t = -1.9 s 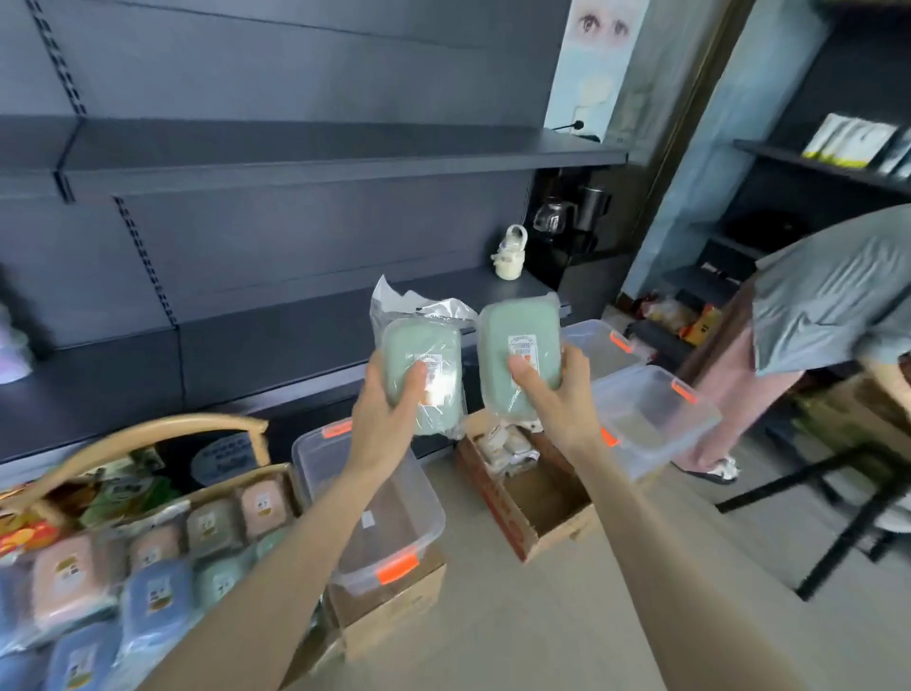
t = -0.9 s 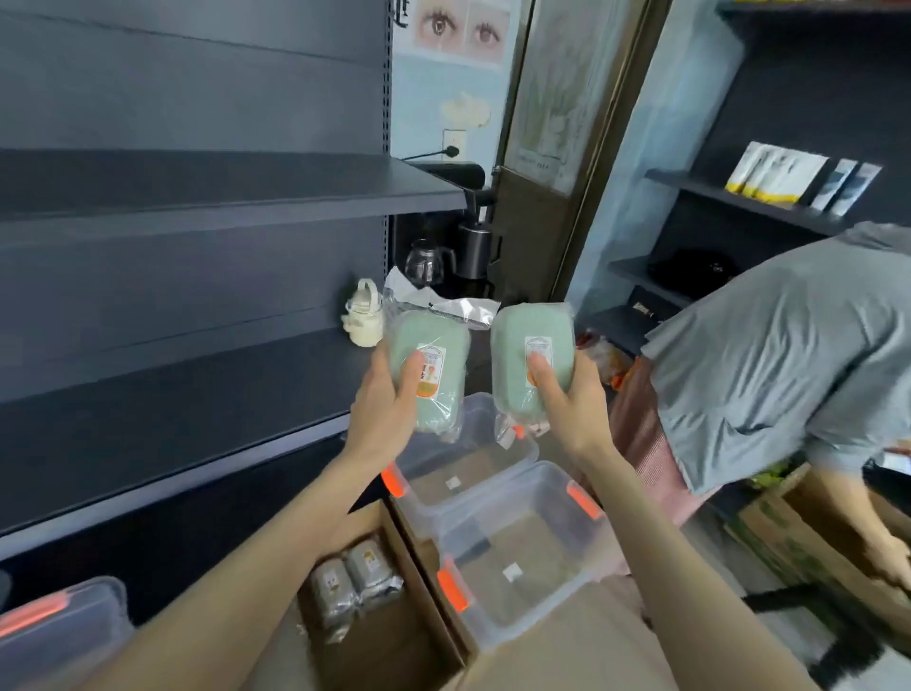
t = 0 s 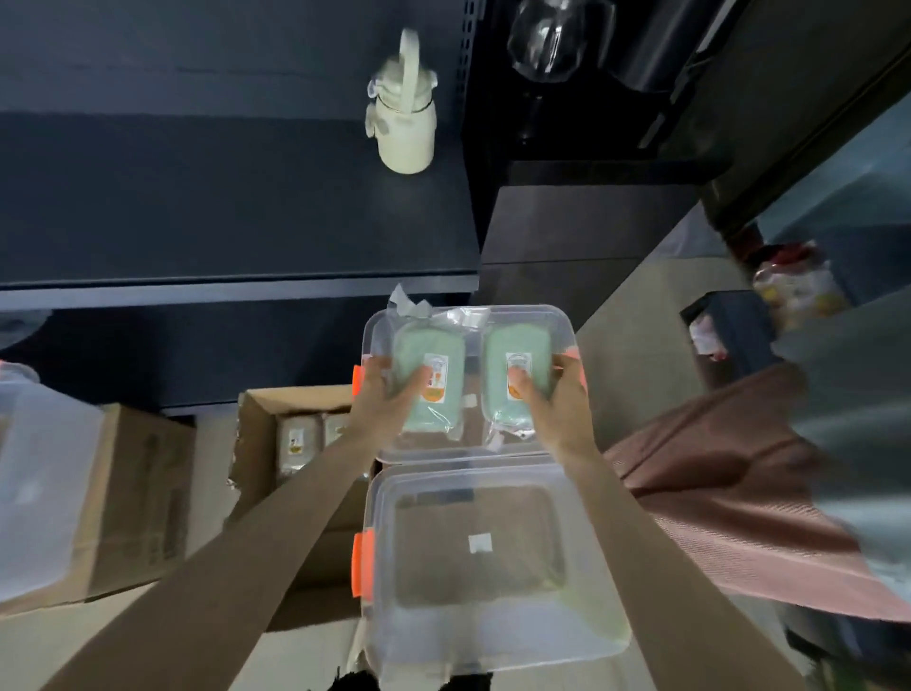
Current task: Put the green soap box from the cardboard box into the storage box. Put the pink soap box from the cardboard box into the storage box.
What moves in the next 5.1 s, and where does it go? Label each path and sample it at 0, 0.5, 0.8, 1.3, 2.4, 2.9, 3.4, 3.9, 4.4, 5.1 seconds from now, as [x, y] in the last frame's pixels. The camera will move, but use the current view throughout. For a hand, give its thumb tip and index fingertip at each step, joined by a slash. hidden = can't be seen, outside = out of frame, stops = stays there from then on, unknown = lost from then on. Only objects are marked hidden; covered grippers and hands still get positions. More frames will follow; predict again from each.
green soap box: [428, 378] [437, 384] [430, 385] [422, 389] [416, 401] [416, 401] hidden hidden hidden hidden
green soap box: [517, 376] [490, 374] [472, 379] [464, 381] [464, 395] [464, 395] hidden hidden hidden hidden
left hand: [427, 368]/[404, 365] [439, 374]/[416, 382] [429, 377]/[403, 368] [420, 382]/[399, 376] [388, 309]/[365, 256] unknown
right hand: [508, 367]/[540, 363] [484, 371]/[506, 369] [468, 376]/[489, 372] [458, 380]/[476, 370] [475, 296]/[469, 247] unknown

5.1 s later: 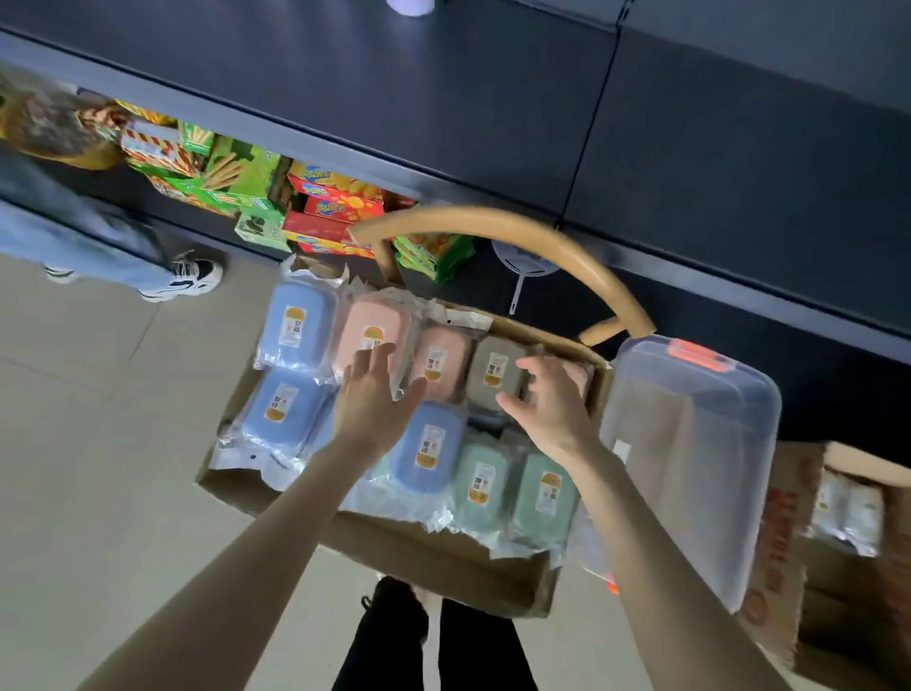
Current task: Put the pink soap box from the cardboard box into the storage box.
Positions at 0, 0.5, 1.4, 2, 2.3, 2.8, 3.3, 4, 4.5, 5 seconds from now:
pink soap box: [372, 335] [372, 335] [375, 337] [379, 325] [421, 351] [666, 593] [723, 502] [648, 440] [620, 411] [628, 414]
pink soap box: [440, 362] [440, 362] [434, 364] [477, 330] [529, 388] [757, 616] [794, 536] [682, 457] [651, 428] [660, 429]
left hand: [418, 377]/[390, 343] [381, 338]/[342, 316] [382, 344]/[354, 333] [389, 334]/[353, 304] [431, 350]/[408, 325] [702, 600]/[626, 515] [730, 497]/[675, 446] [655, 439]/[617, 418] [623, 410]/[598, 401] [622, 423]/[608, 413]
right hand: [496, 391]/[513, 360] [433, 354]/[460, 349] [452, 353]/[454, 360] [503, 333]/[504, 350] [571, 381]/[593, 366] [781, 603]/[826, 593] [829, 527]/[846, 502] [699, 440]/[714, 430] [671, 418]/[676, 422] [672, 430]/[688, 417]

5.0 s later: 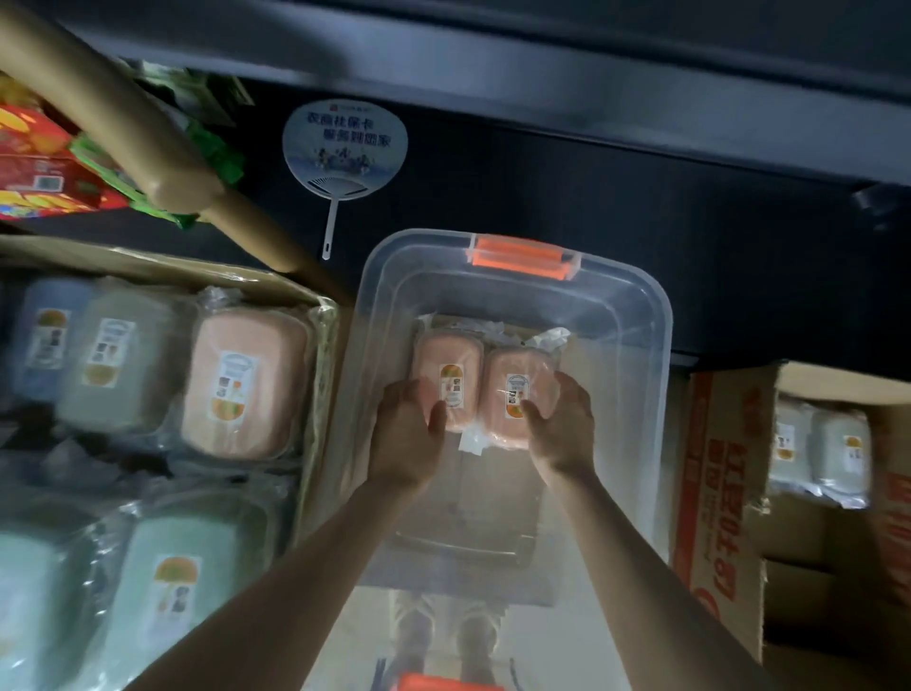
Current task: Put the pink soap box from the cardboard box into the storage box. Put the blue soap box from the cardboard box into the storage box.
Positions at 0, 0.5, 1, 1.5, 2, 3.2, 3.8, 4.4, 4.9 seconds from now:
pink soap box: [518, 393] [508, 409] stops
left hand: [434, 398]/[419, 384] [266, 489]/[270, 379] unknown
right hand: [522, 394]/[551, 367] [510, 480]/[529, 379] unknown

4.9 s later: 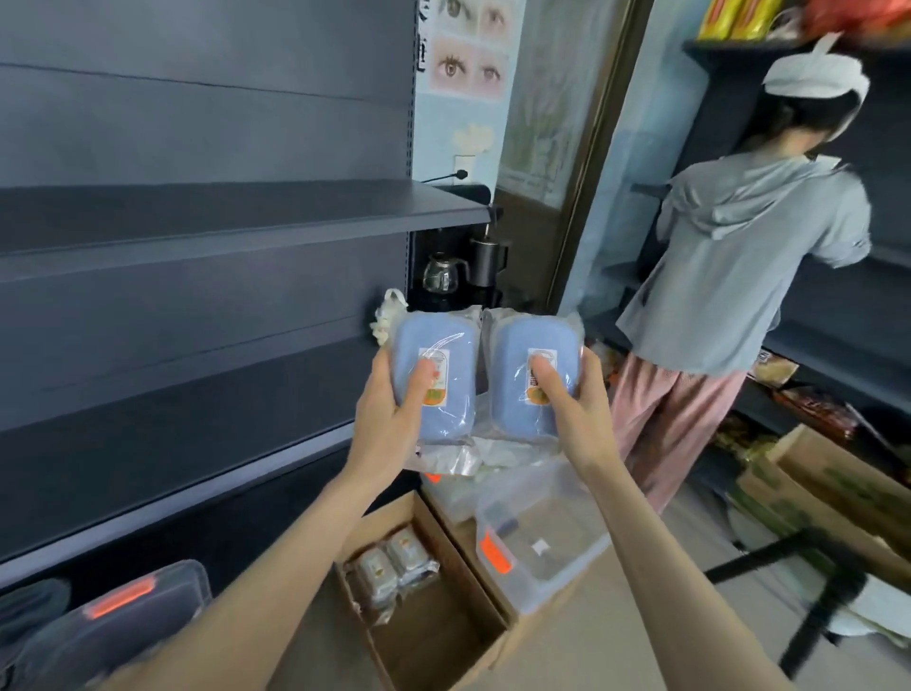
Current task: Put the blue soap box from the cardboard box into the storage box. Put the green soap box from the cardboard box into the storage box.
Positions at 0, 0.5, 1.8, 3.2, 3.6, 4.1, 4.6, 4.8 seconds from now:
blue soap box: [434, 376] [537, 384] [511, 558] [597, 459] hidden hidden hidden hidden
blue soap box: [535, 376] [586, 378] [535, 538] [607, 453] hidden hidden hidden hidden
left hand: [426, 357]/[416, 338] [525, 375]/[504, 374] [510, 544]/[497, 557] [493, 383]/[463, 363] [391, 393]/[340, 341] outside unknown
right hand: [537, 355]/[550, 346] [580, 365]/[583, 364] [530, 526]/[535, 523] [504, 365]/[484, 347] [429, 355]/[402, 314] [32, 355]/outside outside outside

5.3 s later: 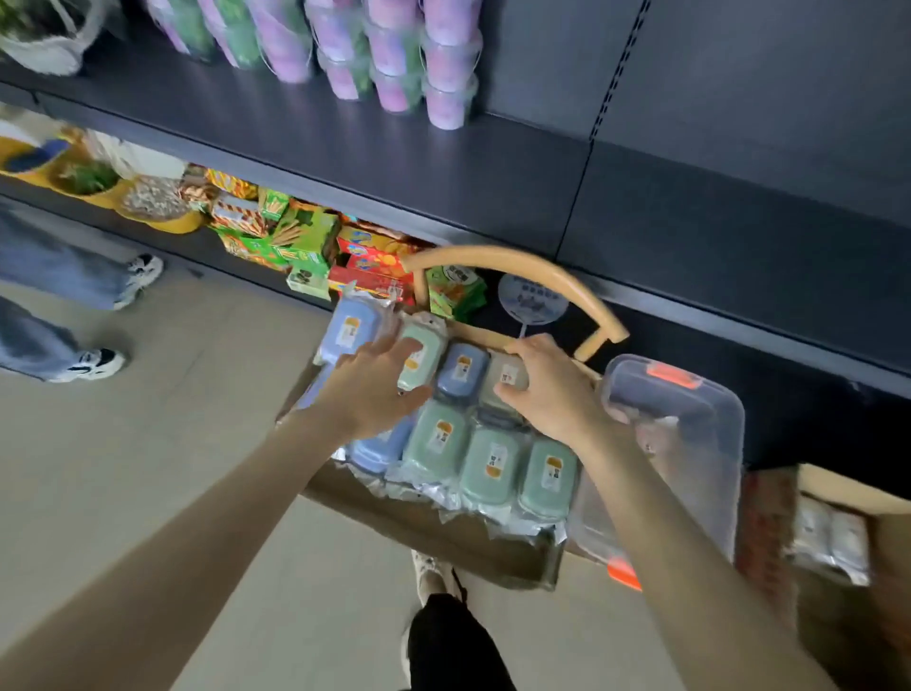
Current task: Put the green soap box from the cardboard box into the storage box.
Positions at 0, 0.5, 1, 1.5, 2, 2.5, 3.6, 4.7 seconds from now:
green soap box: [438, 439] [438, 439] [437, 436] [430, 407] [538, 402] outside outside outside
green soap box: [492, 464] [492, 464] [487, 462] [491, 445] [637, 467] outside outside outside
left hand: [428, 383]/[417, 340] [437, 427]/[413, 411] [444, 439]/[419, 440] [439, 406]/[427, 394] [550, 389]/[528, 383] outside outside outside
right hand: [495, 377]/[503, 340] [473, 436]/[511, 414] [467, 444]/[526, 446] [479, 422]/[522, 438] [642, 440]/[688, 448] outside outside outside

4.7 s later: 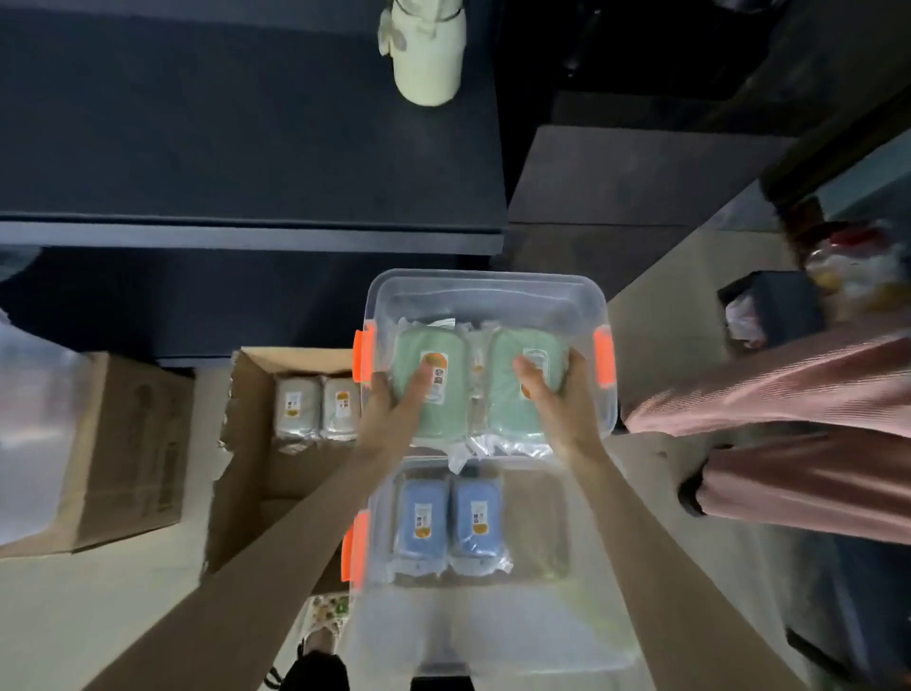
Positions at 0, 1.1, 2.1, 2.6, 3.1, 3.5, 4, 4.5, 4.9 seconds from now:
green soap box: [431, 382] [426, 354] [419, 369] [419, 369] hidden hidden hidden hidden hidden
green soap box: [525, 382] [475, 349] [474, 363] [474, 363] hidden hidden hidden hidden hidden
left hand: [430, 360]/[415, 369] [421, 342]/[406, 355] outside unknown
right hand: [512, 356]/[542, 347] [469, 340]/[483, 336] [291, 129]/outside unknown

